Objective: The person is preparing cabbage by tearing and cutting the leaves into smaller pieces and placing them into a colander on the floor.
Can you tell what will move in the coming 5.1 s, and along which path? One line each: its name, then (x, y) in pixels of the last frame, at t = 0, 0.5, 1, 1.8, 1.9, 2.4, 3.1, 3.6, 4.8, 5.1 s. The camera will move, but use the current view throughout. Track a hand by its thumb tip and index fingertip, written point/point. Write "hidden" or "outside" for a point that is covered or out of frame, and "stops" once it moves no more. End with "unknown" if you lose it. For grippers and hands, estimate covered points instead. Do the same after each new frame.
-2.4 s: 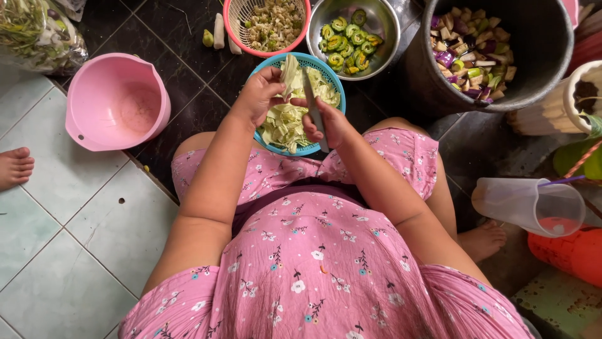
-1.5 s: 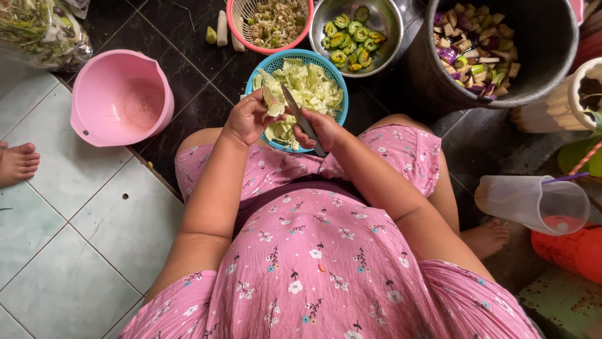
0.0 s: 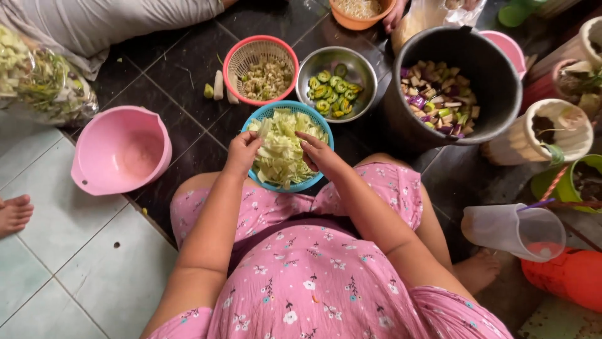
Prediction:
gray-handled kitchen knife: (309, 153) (345, 132) (348, 131) (351, 125) (351, 133) (352, 132) (351, 135) (350, 133) (327, 140) (321, 136)
left hand: (264, 140)/(262, 136) (263, 154)/(249, 139) (270, 151)/(269, 148) (246, 142)/(244, 135) (245, 142)/(243, 135) (246, 147)/(244, 138) (242, 145)/(240, 139) (250, 147)/(248, 141) (288, 158)/(279, 155) (265, 142)/(263, 147)
right hand: (302, 144)/(297, 134) (336, 134)/(345, 120) (337, 136)/(343, 122) (345, 128)/(357, 123) (346, 127)/(357, 123) (345, 132)/(357, 128) (346, 130)/(356, 126) (344, 131)/(352, 128) (320, 144)/(314, 125) (320, 136)/(311, 127)

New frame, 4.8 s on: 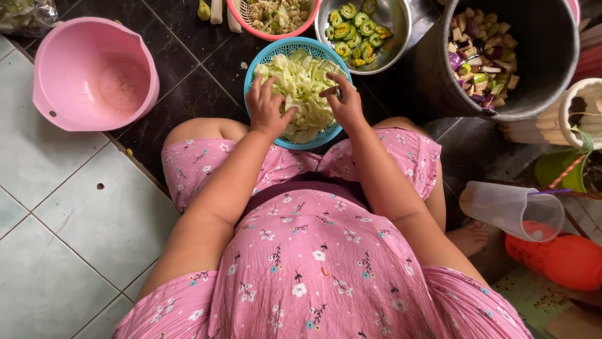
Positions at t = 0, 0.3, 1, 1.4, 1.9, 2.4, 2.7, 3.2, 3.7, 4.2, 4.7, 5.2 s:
gray-handled kitchen knife: (339, 91) (334, 86) (345, 74) (342, 74) (338, 77) (329, 102) (308, 115) (304, 109) (315, 102) (360, 76) (357, 73) (357, 71)
small cabbage leaf piece: hidden hidden hidden (267, 79) (248, 86) (266, 75) (291, 82) (297, 86) hidden hidden hidden hidden
left hand: (292, 107)/(282, 102) (268, 84)/(264, 90) (279, 117)/(276, 113) (270, 86)/(262, 74) (257, 92)/(246, 92) (269, 84)/(267, 78) (287, 97)/(281, 71) (288, 99)/(275, 69) (282, 91)/(276, 72) (275, 97)/(266, 72) (319, 117)/(319, 99) (289, 93)/(292, 79)
right hand: (330, 94)/(327, 71) (333, 86)/(324, 73) (342, 78)/(334, 71) (340, 79)/(332, 71) (339, 79)/(330, 72) (328, 87)/(312, 80) (307, 110)/(296, 93) (303, 106)/(295, 102) (316, 97)/(310, 88) (358, 71)/(355, 65) (349, 75)/(347, 67) (350, 75)/(348, 68)

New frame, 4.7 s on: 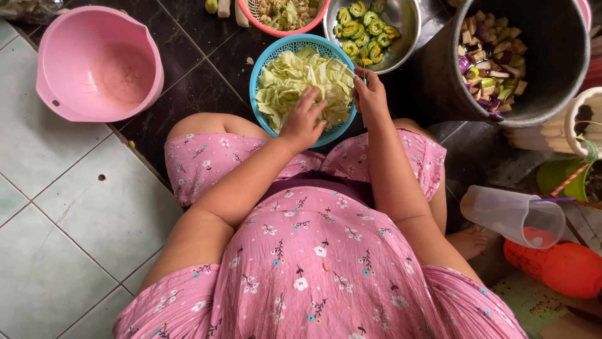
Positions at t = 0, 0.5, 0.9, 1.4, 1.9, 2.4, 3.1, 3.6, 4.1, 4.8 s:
left hand: (324, 119)/(325, 101) (295, 94)/(299, 80) (285, 63)/(284, 65) (299, 95)/(291, 95) (291, 83)/(281, 60) (298, 82)/(296, 73) (282, 60)/(295, 47) (291, 58)/(295, 49) (293, 67)/(308, 52) (248, 72)/(251, 76)
right hand: (357, 78)/(355, 70) (357, 78)/(355, 71) (357, 78)/(355, 71) (356, 77)/(354, 71) (354, 76)/(353, 68) (359, 76)/(357, 68) (356, 75)/(354, 68) (355, 75)/(354, 67) (359, 75)/(370, 61) (364, 83)/(387, 70)

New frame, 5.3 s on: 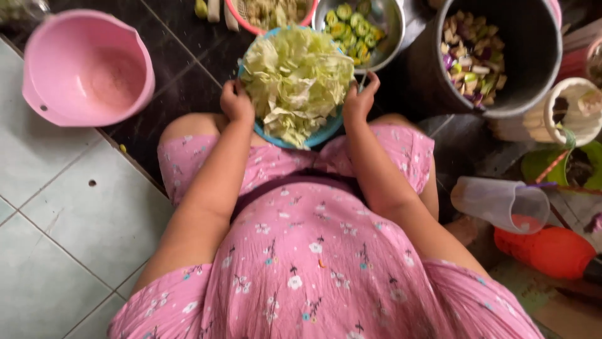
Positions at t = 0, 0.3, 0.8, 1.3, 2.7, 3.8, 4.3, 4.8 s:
gray-handled kitchen knife: (362, 83) (363, 86) (365, 80) (367, 82) (371, 69) (373, 76) stops
pile of chopped cabbage: (295, 83) (295, 82) (292, 84) (295, 83) (299, 91) (304, 91) stops
broad cabbage leaf piece: hidden hidden hidden hidden hidden (294, 65) (280, 48) (290, 40)
left hand: (235, 77)/(238, 79) (234, 79)/(236, 79) (237, 80)/(235, 76) (236, 82)/(237, 80) (283, 111)/(275, 96) (288, 85)/(295, 56) (270, 63)/(281, 37) (281, 44)/(294, 30)
right hand: (359, 76)/(375, 66) (359, 78)/(374, 69) (360, 75)/(375, 67) (364, 75)/(379, 67) (365, 75)/(375, 66) (369, 68)/(367, 63) stops

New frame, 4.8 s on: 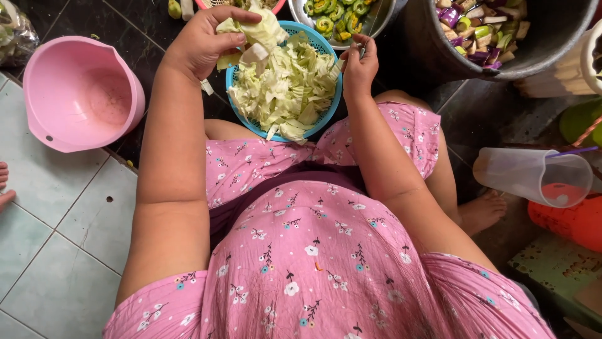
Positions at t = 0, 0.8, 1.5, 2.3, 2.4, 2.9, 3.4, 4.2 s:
gray-handled kitchen knife: (362, 50) (361, 48) (361, 48) (313, 73) (309, 77) (297, 90) (295, 83) (291, 91)
broad cabbage leaf piece: (256, 32) (251, 41) (257, 45) (261, 23) (261, 37) (272, 59) (273, 56) (253, 39)
left hand: (246, 38)/(257, 20) (244, 39)/(255, 19) (258, 36)/(254, 23) (250, 33)/(257, 11) (260, 40)/(264, 14) (266, 76)/(281, 17) (272, 75)/(271, 11) (254, 36)/(235, 4)
right hand: (355, 44)/(352, 38) (353, 43)/(351, 37) (352, 42)/(350, 37) (316, 59)/(294, 64) (311, 65)/(286, 70) (300, 80)/(278, 66) (290, 79)/(282, 55) (295, 79)/(266, 75)

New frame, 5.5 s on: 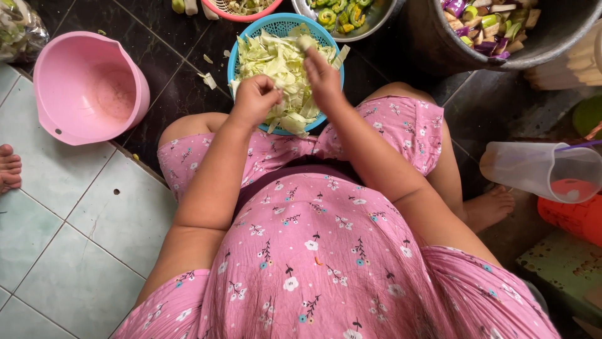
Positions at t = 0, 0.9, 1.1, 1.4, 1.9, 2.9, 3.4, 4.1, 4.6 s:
gray-handled kitchen knife: (310, 60) (323, 47) (317, 49) (322, 42) (315, 43) (319, 41) (315, 50) (304, 74) (301, 76)
narrow cabbage leaf strip: hidden hidden hidden hidden hidden hidden (264, 17) (277, 61) (278, 48)
left hand: (281, 92)/(278, 95) (260, 37)/(267, 42) (256, 36)/(266, 41) (291, 50)/(288, 47) (271, 21)/(274, 20) (297, 55)/(293, 55) (260, 7)/(267, 17) (279, 64)/(276, 1) (280, 65)/outside
right hand: (304, 65)/(307, 49) (325, 48)/(317, 47) (320, 52)/(314, 50) (325, 46)/(317, 47) (319, 50)/(312, 51) (323, 46)/(315, 46) (315, 52)/(305, 52) (303, 69)/(294, 57) (303, 70)/(293, 60)

